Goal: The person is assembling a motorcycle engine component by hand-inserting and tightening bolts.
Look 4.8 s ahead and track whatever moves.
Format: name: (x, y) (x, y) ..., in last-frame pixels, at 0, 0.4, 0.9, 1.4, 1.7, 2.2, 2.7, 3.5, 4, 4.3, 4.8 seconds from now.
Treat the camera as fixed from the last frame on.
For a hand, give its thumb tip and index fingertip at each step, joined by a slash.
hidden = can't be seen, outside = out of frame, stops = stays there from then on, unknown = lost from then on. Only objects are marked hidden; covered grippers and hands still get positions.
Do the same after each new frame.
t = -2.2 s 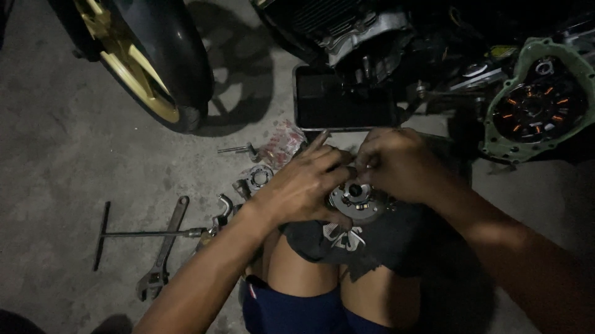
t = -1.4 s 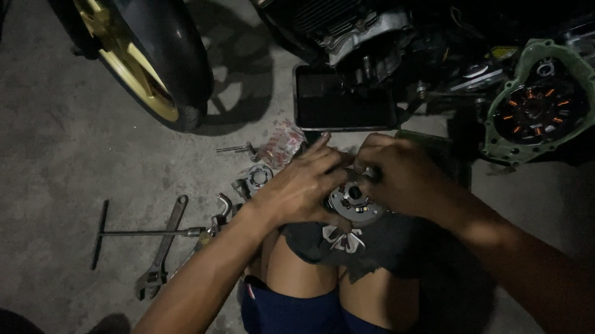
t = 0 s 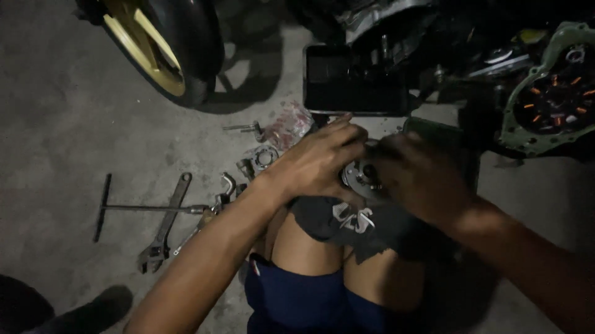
left hand: (365, 210)/(362, 153) (365, 209)/(367, 147) (360, 200)/(371, 148) (358, 200)/(369, 147) (359, 202)/(369, 149) (358, 198)/(372, 149) (361, 203)/(368, 147) (359, 214)/(369, 134) (363, 206)/(370, 136) (360, 204)/(366, 135) (364, 212)/(363, 143)
right hand: (386, 179)/(384, 171) (375, 152)/(384, 148) (385, 164)/(382, 128) (384, 164)/(382, 143) (386, 163)/(388, 145) (385, 160)/(385, 141) (383, 163)/(386, 158) (382, 153)/(384, 155) (380, 149)/(381, 154) (377, 151)/(380, 151) (390, 161)/(385, 147)

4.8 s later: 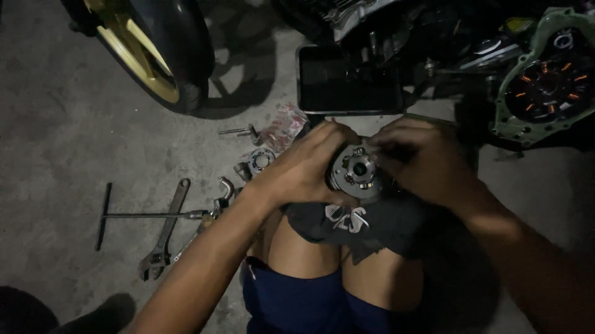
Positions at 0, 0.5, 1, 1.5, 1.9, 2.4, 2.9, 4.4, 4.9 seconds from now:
left hand: (355, 211)/(349, 143) (357, 211)/(348, 153) (358, 205)/(346, 156) (353, 209)/(343, 153) (354, 206)/(341, 153) (360, 203)/(350, 152) (362, 203)/(356, 141) (351, 162)/(341, 145) (353, 162)/(341, 145)
right hand: (380, 159)/(373, 146) (375, 151)/(371, 146) (364, 162)/(367, 156) (363, 161)/(369, 155) (360, 164)/(370, 159) (363, 168)/(364, 151) (375, 163)/(372, 148) (371, 166)/(366, 147) (418, 150)/(398, 148)

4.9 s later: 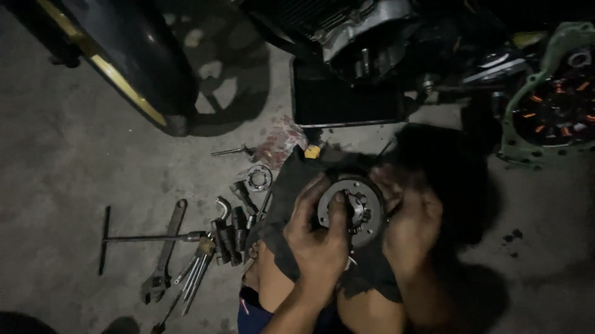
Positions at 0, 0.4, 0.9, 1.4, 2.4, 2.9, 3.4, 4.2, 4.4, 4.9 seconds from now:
left hand: (338, 203)/(326, 183) (338, 201)/(325, 182) (335, 200)/(323, 181) (391, 228)/(386, 213) (406, 311)/(403, 311) (342, 272)/(335, 252) (359, 219)/(364, 205) (366, 217)/(372, 201) (363, 218)/(369, 203) (359, 218)/(370, 201)
right hand: (412, 179)/(391, 176) (414, 179)/(391, 166) (404, 195)/(395, 178) (430, 199)/(426, 202) (436, 286)/(430, 279) unknown

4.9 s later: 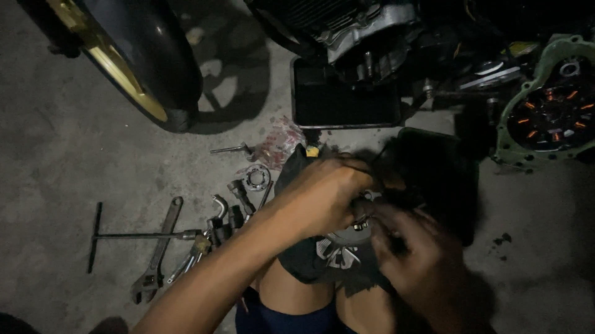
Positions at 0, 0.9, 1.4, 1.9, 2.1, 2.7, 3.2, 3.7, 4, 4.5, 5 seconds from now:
left hand: (361, 210)/(373, 193) (344, 257)/(358, 173) (374, 253)/(345, 174) (365, 249)/(329, 176) (370, 249)/(328, 179) (347, 191)/(360, 175) (360, 177)/(369, 185) (350, 179)/(360, 184) (336, 179)/(359, 185) (340, 180)/(356, 184) (345, 179)/(356, 183)
right hand: (377, 237)/(372, 213) (390, 243)/(371, 225) (397, 222)/(391, 210) (395, 218)/(389, 210) (392, 214)/(386, 205) (402, 203)/(397, 180) (404, 198)/(404, 197) (386, 202)/(395, 176) (382, 202)/(378, 183) (376, 197)/(373, 182) (379, 199)/(379, 190)

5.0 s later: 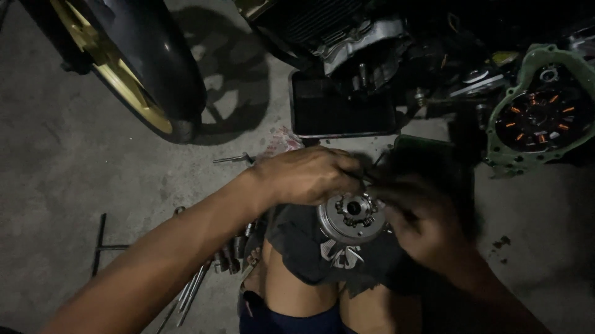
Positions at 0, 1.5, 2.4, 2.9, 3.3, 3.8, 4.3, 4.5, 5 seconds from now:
left hand: (341, 189)/(353, 193) (340, 192)/(343, 189) (338, 194)/(345, 192) (337, 191)/(351, 191) (336, 193)/(346, 193) (340, 193)/(345, 192) (340, 191)/(345, 190) (339, 191)/(346, 193) (337, 189)/(352, 179)
right hand: (375, 207)/(374, 198) (380, 208)/(362, 193) (372, 205)/(362, 191) (379, 208)/(363, 188) (367, 206)/(367, 193) (372, 210)/(372, 202) (381, 205)/(371, 199) (378, 206)/(369, 191) (382, 225)/(413, 214)

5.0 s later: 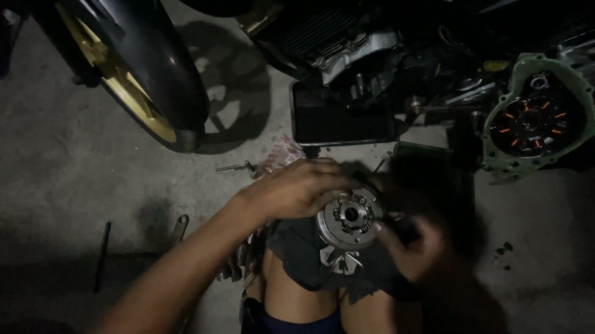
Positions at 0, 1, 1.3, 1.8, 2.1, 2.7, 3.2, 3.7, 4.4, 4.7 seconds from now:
left hand: (335, 195)/(349, 186) (339, 212)/(340, 199) (344, 217)/(348, 204) (342, 216)/(351, 201) (341, 217)/(346, 207) (339, 220)/(347, 199) (334, 212)/(345, 199) (341, 214)/(341, 210) (345, 213)/(342, 206) (339, 222)/(336, 206)
right hand: (382, 231)/(413, 220) (355, 254)/(369, 215) (355, 253)/(370, 215) (354, 251)/(373, 212) (355, 250)/(372, 213) (355, 251)/(371, 214) (355, 251)/(373, 214) (356, 251)/(373, 216) (366, 254)/(383, 215) (381, 252)/(382, 206)

